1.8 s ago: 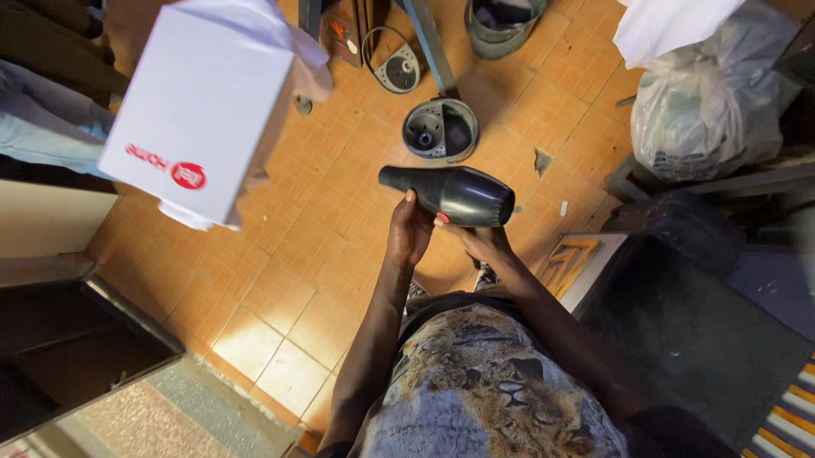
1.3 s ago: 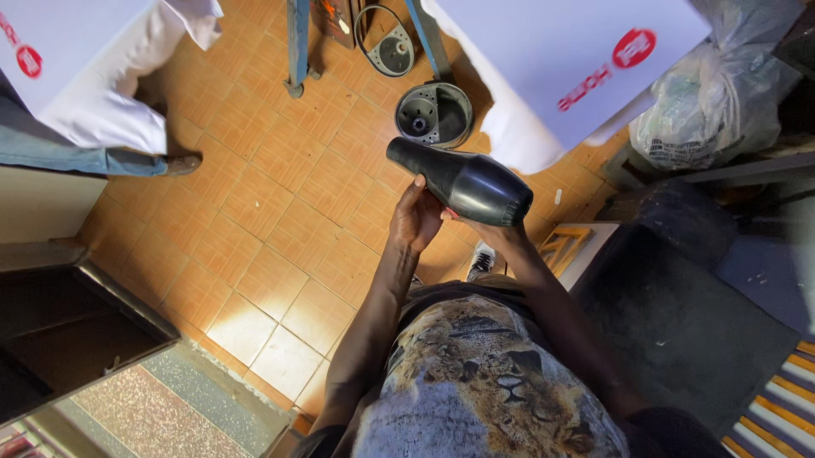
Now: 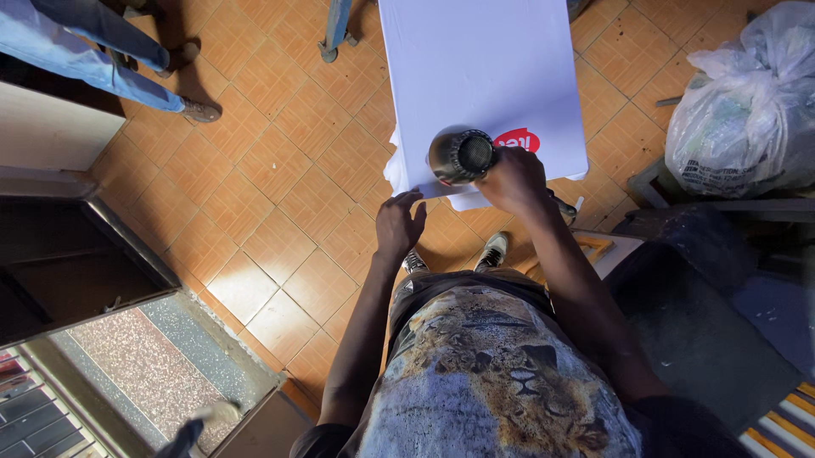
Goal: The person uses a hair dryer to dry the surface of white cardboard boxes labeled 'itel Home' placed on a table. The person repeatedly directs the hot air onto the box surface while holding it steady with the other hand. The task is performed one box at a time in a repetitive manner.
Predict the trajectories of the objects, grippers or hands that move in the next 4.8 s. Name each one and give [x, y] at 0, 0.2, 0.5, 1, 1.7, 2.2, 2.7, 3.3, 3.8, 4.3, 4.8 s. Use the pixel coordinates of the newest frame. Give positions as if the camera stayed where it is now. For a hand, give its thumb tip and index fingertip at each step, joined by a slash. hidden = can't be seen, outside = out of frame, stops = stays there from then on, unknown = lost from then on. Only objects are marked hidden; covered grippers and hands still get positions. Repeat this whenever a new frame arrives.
black hair dryer: [461, 155] [462, 150] [468, 149] [485, 149] [520, 142] [563, 143] [449, 153] [538, 130] [463, 155] [541, 136] [464, 158]
white itel Home shirt on board: [481, 87] [477, 88] [474, 90] [476, 90] [475, 94] [476, 91] [474, 96] [472, 98] [482, 100] [472, 97] [463, 102]
left hand: [423, 206]/[424, 197] [418, 205]/[418, 196] [418, 205]/[413, 192] [422, 204]/[417, 190] [434, 205]/[427, 190] [435, 203]/[430, 189] [423, 205]/[419, 195] [417, 206]/[409, 189] [426, 211]/[409, 186] [413, 204]/[396, 182] [404, 206]/[387, 186]
right hand: [478, 172]/[487, 170] [483, 168]/[492, 166] [488, 170]/[496, 171] [500, 174]/[511, 170] [534, 167]/[549, 163] [577, 172]/[591, 173] [462, 172]/[471, 170] [549, 157]/[560, 153] [476, 175]/[487, 172] [546, 165]/[566, 162] [474, 184]/[489, 175]

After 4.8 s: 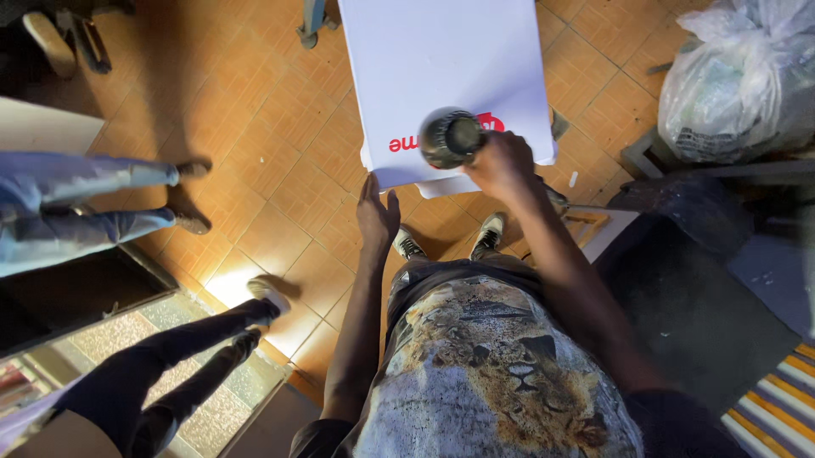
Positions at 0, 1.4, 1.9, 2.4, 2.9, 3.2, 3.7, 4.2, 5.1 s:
black hair dryer: [451, 139] [401, 137] [515, 112] [433, 136] [466, 145] [521, 127] [459, 151] [475, 132] [506, 156]
white itel Home shirt on board: [446, 79] [439, 78] [433, 61] [430, 61] [426, 65] [427, 68] [421, 70] [326, 65] outside
left hand: [393, 192]/[374, 173] [402, 191]/[402, 178] [392, 190]/[388, 177] [388, 189]/[353, 169] [383, 174]/[340, 156] [471, 200]/[457, 167] [393, 196]/[396, 197] [410, 187]/[400, 203] [464, 139]/[473, 144]
right hand: [462, 164]/[477, 154] [421, 159]/[429, 151] [525, 139]/[540, 139] [446, 157]/[457, 152] [477, 171]/[492, 165] [518, 158]/[539, 156] [468, 178]/[484, 169] [471, 157]/[483, 144] [473, 190]/[483, 163]

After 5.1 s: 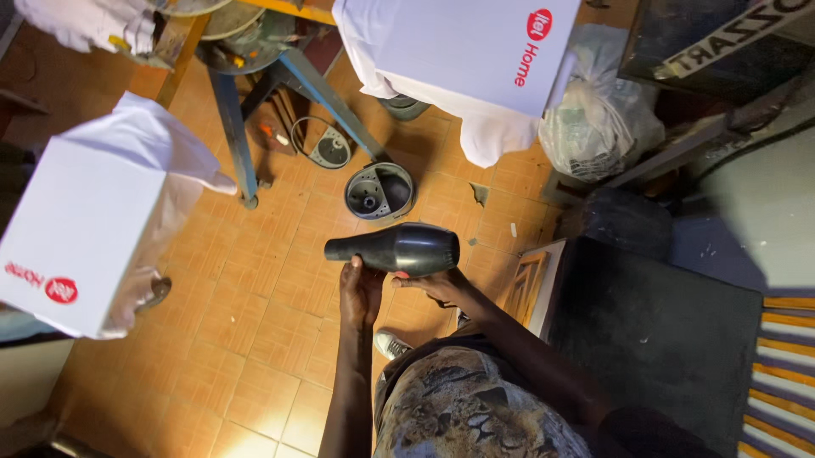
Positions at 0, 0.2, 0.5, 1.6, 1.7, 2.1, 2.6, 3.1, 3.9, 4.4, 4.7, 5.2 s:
black hair dryer: [402, 249] [406, 249] [417, 238] [348, 250] [348, 245] [351, 242] [363, 232] [379, 227] [400, 225] [391, 222] [334, 253] [377, 229]
white itel Home shirt on board: [474, 45] [474, 45] [474, 45] [312, 209] [310, 210] [315, 207] [319, 206] [314, 207] [306, 214] stops
left hand: [356, 252]/[365, 254] [359, 257]/[367, 257] [374, 261]/[379, 254] [344, 308]/[333, 296] [340, 312]/[326, 301] [344, 308]/[323, 298] [355, 306]/[326, 299] [347, 308]/[317, 302] [339, 311]/[309, 305] stops
right hand: [392, 286]/[396, 259] [395, 282]/[396, 261] [413, 269]/[420, 255] [368, 264]/[378, 253] [368, 259]/[379, 250] [368, 255]/[380, 247] [380, 245]/[391, 240] [398, 240]/[408, 232] [415, 241]/[428, 233] [404, 242]/[419, 229] [353, 264]/[359, 257] [394, 247]/[406, 238]

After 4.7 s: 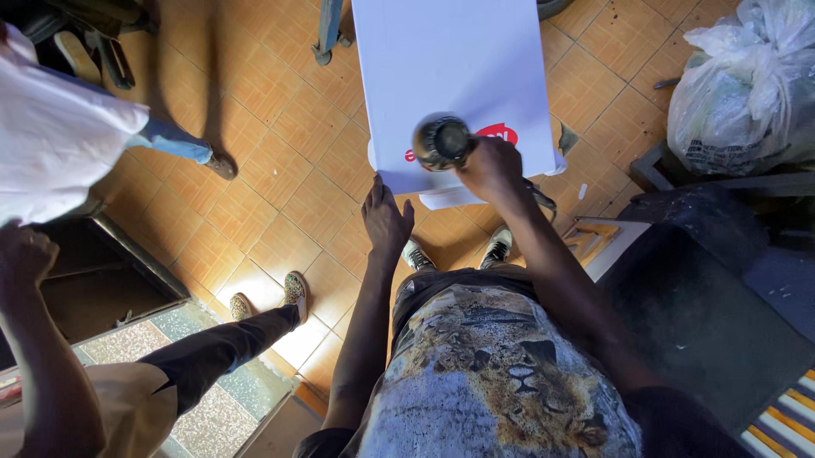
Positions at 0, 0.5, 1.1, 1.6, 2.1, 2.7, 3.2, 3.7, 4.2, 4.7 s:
black hair dryer: [442, 142] [498, 134] [457, 149] [493, 130] [516, 143] [463, 135] [512, 143] [423, 155] [527, 120] [417, 155]
left hand: [410, 205]/[386, 188] [407, 203]/[386, 187] [395, 202]/[387, 189] [390, 203]/[383, 188] [387, 203]/[382, 189] [400, 201]/[385, 181] [407, 192]/[387, 171] [404, 191]/[380, 170] [499, 213]/[497, 200] [420, 204]/[408, 186]
right hand: [458, 163]/[464, 158] [510, 161]/[523, 157] [469, 176]/[483, 166] [498, 159]/[516, 150] [521, 171]/[539, 166] [475, 156]/[487, 150] [525, 169]/[534, 166] [439, 175]/[448, 172] [526, 151]/[540, 148] [433, 176]/[444, 170]

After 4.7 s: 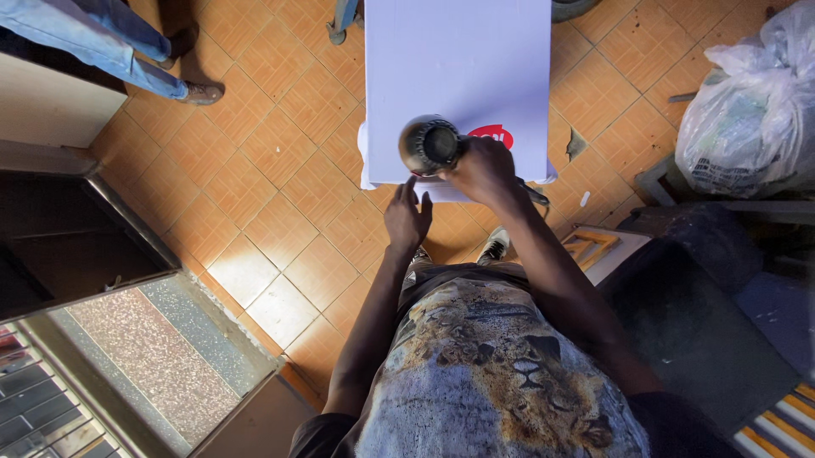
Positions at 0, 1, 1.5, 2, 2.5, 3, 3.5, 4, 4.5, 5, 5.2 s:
black hair dryer: [429, 145] [481, 135] [459, 144] [513, 116] [479, 131] [498, 135] [442, 145] [536, 144] [417, 141] [466, 145] [503, 149]
white itel Home shirt on board: [457, 81] [441, 85] [424, 82] [428, 84] [422, 85] [439, 84] [445, 74] [451, 64] [430, 69] [353, 53] outside
left hand: [426, 196]/[416, 176] [400, 198]/[380, 174] [405, 199]/[401, 184] [419, 196]/[409, 173] [423, 201]/[417, 183] [419, 200]/[414, 182] [420, 198]/[414, 180] [395, 191]/[379, 171] [384, 193]/[359, 173] [424, 190]/[427, 190] [452, 176]/[458, 171]
right hand: [443, 169]/[455, 163] [488, 163]/[503, 158] [471, 169]/[485, 165] [512, 149]/[529, 146] [484, 161]/[499, 156] [498, 161]/[514, 154] [454, 165]/[462, 158] [537, 176]/[558, 173] [431, 163]/[443, 160] [463, 171]/[473, 165] [482, 181]/[495, 170]

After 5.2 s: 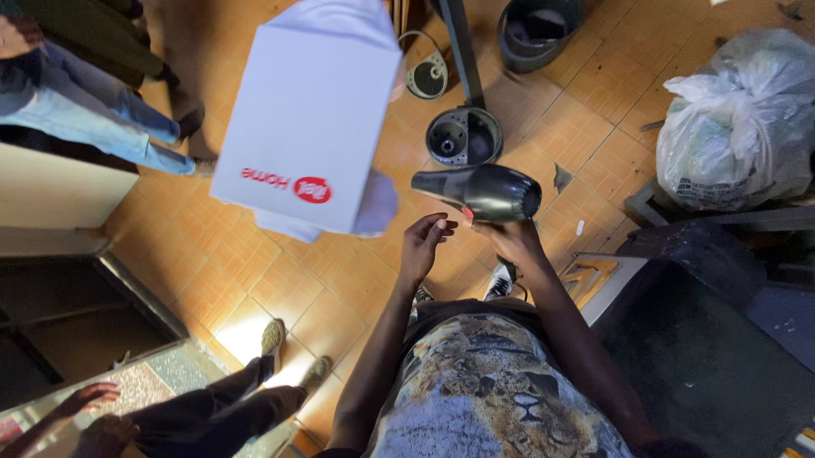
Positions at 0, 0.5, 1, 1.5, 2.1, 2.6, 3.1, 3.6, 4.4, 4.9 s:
black hair dryer: [486, 192] [499, 205] [504, 212] [525, 196] [465, 198] [462, 178] [460, 186] [477, 182] [494, 172] [491, 191]
white itel Home shirt on board: hidden [717, 23] [717, 23] [511, 111] [472, 125] [461, 130] [462, 130] [458, 132] [446, 134] [434, 137]
left hand: [443, 221]/[449, 216] [450, 200]/[462, 203] [452, 210]/[459, 212] [476, 220]/[470, 211] [425, 231]/[427, 225] [419, 238]/[405, 221] [413, 238]/[404, 222] [400, 234]/[399, 225] [385, 232]/[376, 226] [370, 233]/[362, 225]
right hand: [471, 223]/[482, 212] [474, 240]/[483, 217] [489, 239]/[493, 218] [508, 220]/[521, 209] [475, 223]/[488, 215] [470, 201]/[484, 198] [474, 210]/[484, 203] [489, 204]/[499, 200] [504, 195]/[519, 191] [503, 216]/[518, 208]

